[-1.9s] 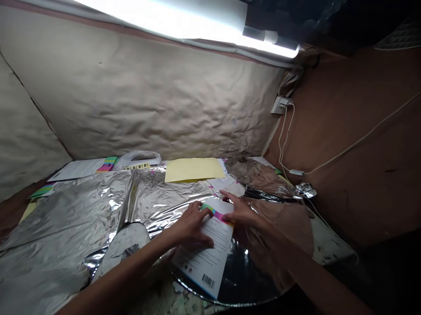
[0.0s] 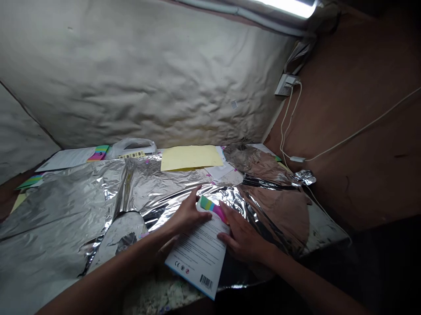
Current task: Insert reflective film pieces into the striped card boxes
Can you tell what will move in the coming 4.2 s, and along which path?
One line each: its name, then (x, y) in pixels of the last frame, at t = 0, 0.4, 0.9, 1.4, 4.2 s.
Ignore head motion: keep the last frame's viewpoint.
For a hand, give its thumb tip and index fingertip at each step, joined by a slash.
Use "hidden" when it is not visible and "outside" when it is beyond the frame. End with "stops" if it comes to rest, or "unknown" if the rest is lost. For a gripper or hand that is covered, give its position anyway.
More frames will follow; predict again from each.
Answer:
white card box with rainbow stripe: (200, 246) (199, 235) (179, 222) (168, 200) (59, 159)
silver reflective film piece: (155, 186) (155, 186) (155, 186) (155, 186) (110, 205)
left hand: (212, 214)/(206, 188) (208, 198)/(206, 198) (193, 190)/(197, 180) (178, 175)/(181, 157) unknown
right hand: (221, 232)/(220, 201) (214, 199)/(208, 197) (202, 189)/(197, 191) (180, 175)/(169, 166) (152, 187)/(149, 186)

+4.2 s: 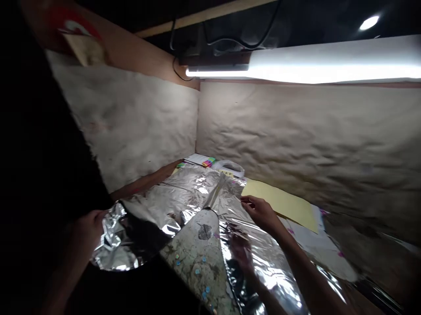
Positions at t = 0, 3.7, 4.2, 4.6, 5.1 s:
silver reflective film piece: (207, 197) (266, 248) (261, 252) (275, 258) (316, 285)
left hand: (103, 213)/(105, 219) (224, 211)/(231, 201) (230, 214)/(239, 203) (278, 248)/(291, 241) (333, 235)/(327, 233)

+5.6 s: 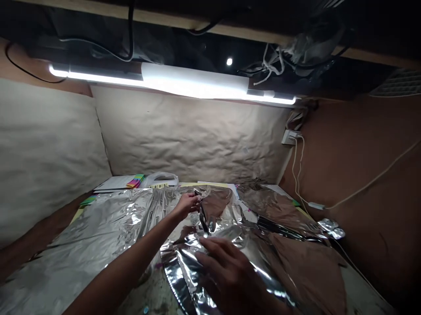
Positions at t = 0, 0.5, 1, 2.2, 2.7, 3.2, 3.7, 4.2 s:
silver reflective film piece: (214, 236) (202, 249) (212, 259) (182, 231) (186, 234) (198, 168) (202, 275) (206, 275)
left hand: (204, 196)/(200, 199) (183, 210)/(181, 196) (187, 235)/(189, 218) (155, 197)/(155, 194) unknown
right hand: (208, 270)/(198, 251) (232, 291)/(227, 260) (266, 252)/(271, 261) (186, 192)/(190, 187) (192, 198)/(192, 188) unknown

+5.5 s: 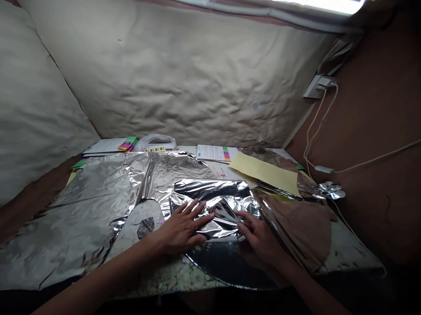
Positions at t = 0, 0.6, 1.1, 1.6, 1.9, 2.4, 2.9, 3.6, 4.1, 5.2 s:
silver reflective film piece: (214, 214) (222, 253) (221, 227) (222, 225) (228, 223) (218, 222) (222, 222) (222, 258) (232, 241) (222, 225)
left hand: (205, 241)/(214, 215) outside/(217, 264) (199, 216)/(193, 220) (207, 222)/(210, 201) (216, 230)/(220, 206) (204, 225)/(206, 201) (204, 227)/(204, 202) (204, 280)/(219, 251) (211, 294)/(219, 268) (207, 243)/(201, 216)
right hand: (240, 225)/(234, 214) (263, 313)/(237, 282) (244, 225)/(244, 227) (243, 221)/(251, 228) (248, 219)/(247, 200) (238, 240)/(238, 214) (243, 242)/(246, 216) (245, 285)/(225, 268) (252, 257)/(244, 259) (240, 244)/(243, 219)

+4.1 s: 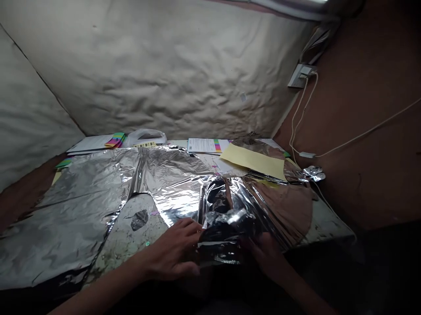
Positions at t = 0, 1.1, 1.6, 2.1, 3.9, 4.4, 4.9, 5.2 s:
silver reflective film piece: (222, 223) (213, 210) (214, 228) (214, 218) hidden (242, 160) (219, 166) (203, 164)
white card box with rainbow stripe: (207, 145) (207, 145) (207, 145) (207, 145) (207, 145) (201, 151) (187, 181) (186, 183)
left hand: (203, 269)/(210, 247) (200, 228)/(193, 204) (204, 283)/(214, 235) (199, 222)/(196, 202) (203, 177)/(209, 164) (182, 161)/(186, 162) (182, 200)/(181, 171) (181, 202)/(180, 173)
right hand: (240, 235)/(234, 237) (230, 225)/(233, 204) (232, 269)/(232, 226) (228, 216)/(226, 220) unknown

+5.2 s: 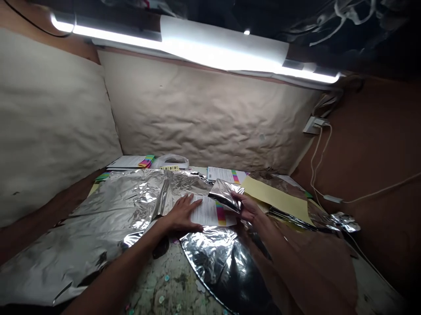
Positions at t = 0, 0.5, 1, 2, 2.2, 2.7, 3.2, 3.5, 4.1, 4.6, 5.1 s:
silver reflective film piece: (226, 194) (220, 199) (234, 187) hidden hidden hidden hidden hidden hidden hidden hidden
white card box with rainbow stripe: (209, 212) (202, 213) (187, 193) (189, 193) (204, 215) (216, 240) (220, 236) (217, 245) (214, 272) (216, 271) (221, 271)
left hand: (201, 232)/(201, 200) (198, 232)/(202, 195) (196, 212)/(194, 178) (204, 209)/(196, 177) (216, 218)/(203, 180) (215, 200)/(212, 192) (218, 212)/(216, 200) (210, 206)/(211, 203) (202, 223)/(205, 218) (201, 226)/(204, 225) (204, 226)/(204, 229)
right hand: (231, 193)/(232, 194) (224, 199)/(225, 200) (235, 188)/(232, 186) (212, 194)/(229, 172) (222, 204)/(223, 184) (227, 210)/(225, 198) (230, 203)/(228, 185) (230, 204)/(228, 205) (216, 223)/(218, 223) (216, 225)/(216, 226) (217, 233)/(214, 231)

